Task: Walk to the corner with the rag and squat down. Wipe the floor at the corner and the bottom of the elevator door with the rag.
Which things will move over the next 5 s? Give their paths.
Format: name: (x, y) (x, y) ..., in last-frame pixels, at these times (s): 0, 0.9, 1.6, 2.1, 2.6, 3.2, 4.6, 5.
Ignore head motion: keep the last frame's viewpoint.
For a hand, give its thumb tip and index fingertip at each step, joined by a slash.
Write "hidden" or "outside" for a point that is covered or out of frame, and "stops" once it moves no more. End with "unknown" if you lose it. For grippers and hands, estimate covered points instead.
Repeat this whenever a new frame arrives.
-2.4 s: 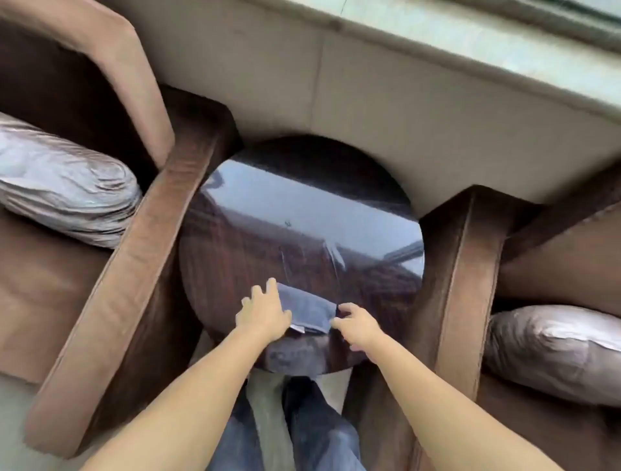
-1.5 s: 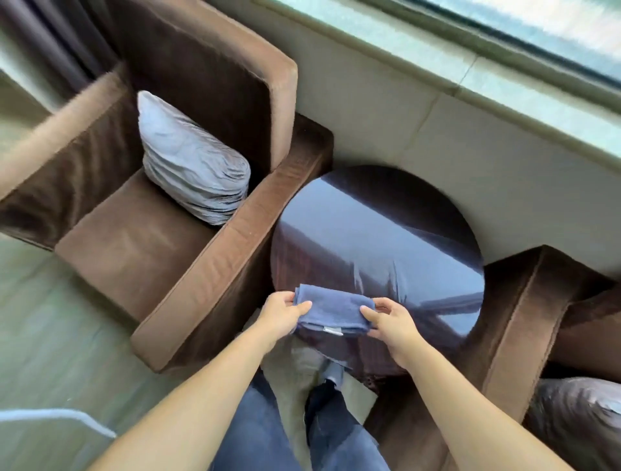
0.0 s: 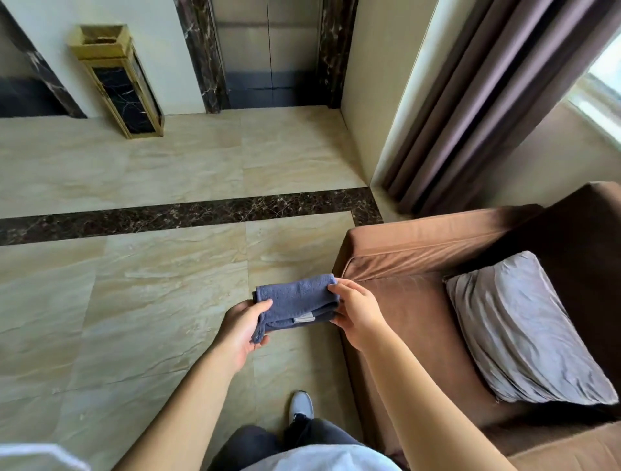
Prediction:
folded blue-gray rag: (296, 302) (311, 110) (349, 85) (356, 95) (348, 149) (346, 163) (347, 169) (343, 149)
left hand: (272, 303)/(271, 308) (299, 107)/(293, 106) (340, 84)/(337, 87) (347, 94)/(346, 94) (344, 148)/(342, 152) (341, 163)/(338, 162) (323, 159)/(319, 152) (323, 159)/(319, 152)
right hand: (329, 289)/(324, 284) (332, 110)/(331, 105) (366, 83)/(366, 80) (367, 97)/(368, 95) (356, 148)/(357, 146) (343, 164)/(347, 162) (339, 172)/(343, 167) (335, 152)/(337, 148)

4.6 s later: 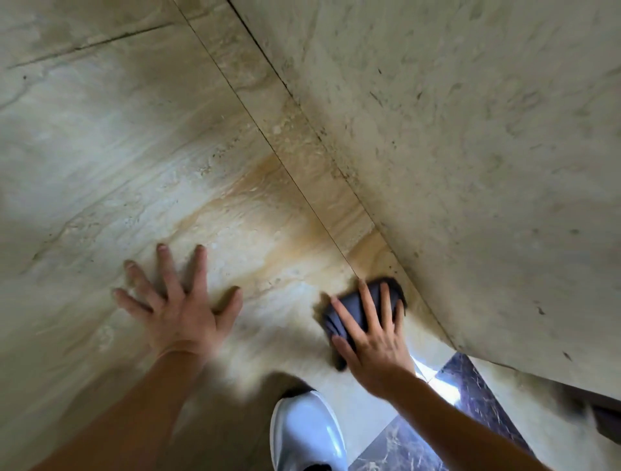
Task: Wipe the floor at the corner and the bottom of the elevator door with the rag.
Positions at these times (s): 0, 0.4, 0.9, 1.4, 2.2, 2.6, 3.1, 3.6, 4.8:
folded blue-gray rag: (364, 312) (305, 204) (268, 144) (265, 131) outside outside (229, 98) (234, 99) (245, 99)
left hand: (238, 292)/(199, 251) (238, 293)/(198, 249) (242, 295)/(204, 258) (195, 143)/(157, 112) (159, 82)/(121, 59) (161, 86)/(122, 61) (161, 82)/(121, 59) (117, 94)/(88, 69) (71, 64)/(39, 45)
right hand: (336, 335)/(336, 298) (275, 225)/(274, 193) (236, 167)/(233, 133) (230, 154)/(230, 122) outside (145, 5)/outside (202, 123)/(199, 93) (202, 123)/(197, 89) (213, 121)/(242, 92)

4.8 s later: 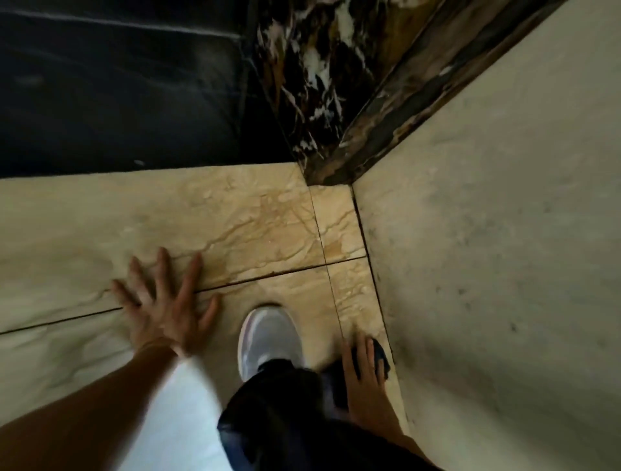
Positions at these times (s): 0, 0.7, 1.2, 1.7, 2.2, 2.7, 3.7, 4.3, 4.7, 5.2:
folded blue-gray rag: (355, 369) (277, 214) (289, 252) (205, 82) (202, 75) (189, 63) (315, 223) (343, 271) (346, 284) (351, 280)
left hand: (217, 299)/(194, 262) (218, 296)/(193, 254) (191, 197)/(158, 171) (160, 163)/(128, 144) (159, 166)/(128, 147) (161, 170)/(130, 150) (175, 170)/(138, 153) (257, 281)/(241, 246) (272, 261)/(245, 249) (334, 293)/(334, 270)
right hand: (321, 392)/(351, 345) (253, 233)/(277, 192) (263, 278)/(286, 230) (182, 96)/(205, 63) (172, 84)/(203, 56) (165, 76)/(194, 48) (299, 251)/(310, 210) (314, 292)/(342, 258) (329, 295)/(349, 265) (344, 301)/(362, 270)

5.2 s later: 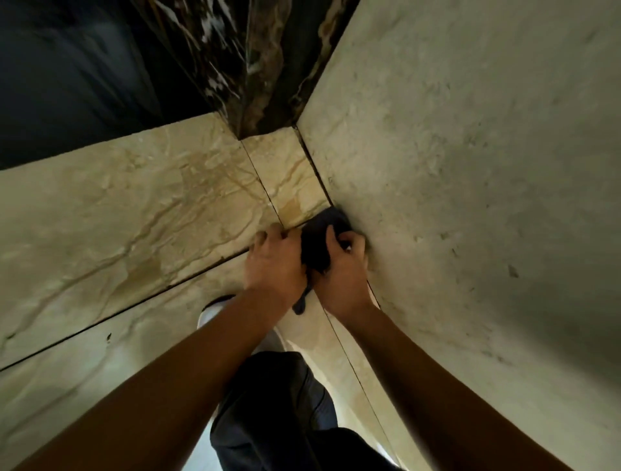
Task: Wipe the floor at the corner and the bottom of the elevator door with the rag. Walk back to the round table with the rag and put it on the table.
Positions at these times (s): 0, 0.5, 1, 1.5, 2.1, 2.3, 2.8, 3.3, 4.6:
folded blue-gray rag: (318, 243) (256, 269) hidden hidden hidden hidden hidden hidden hidden
left hand: (301, 263)/(296, 235) (251, 331)/(253, 299) unknown
right hand: (314, 269)/(329, 227) (259, 310)/(285, 239) unknown

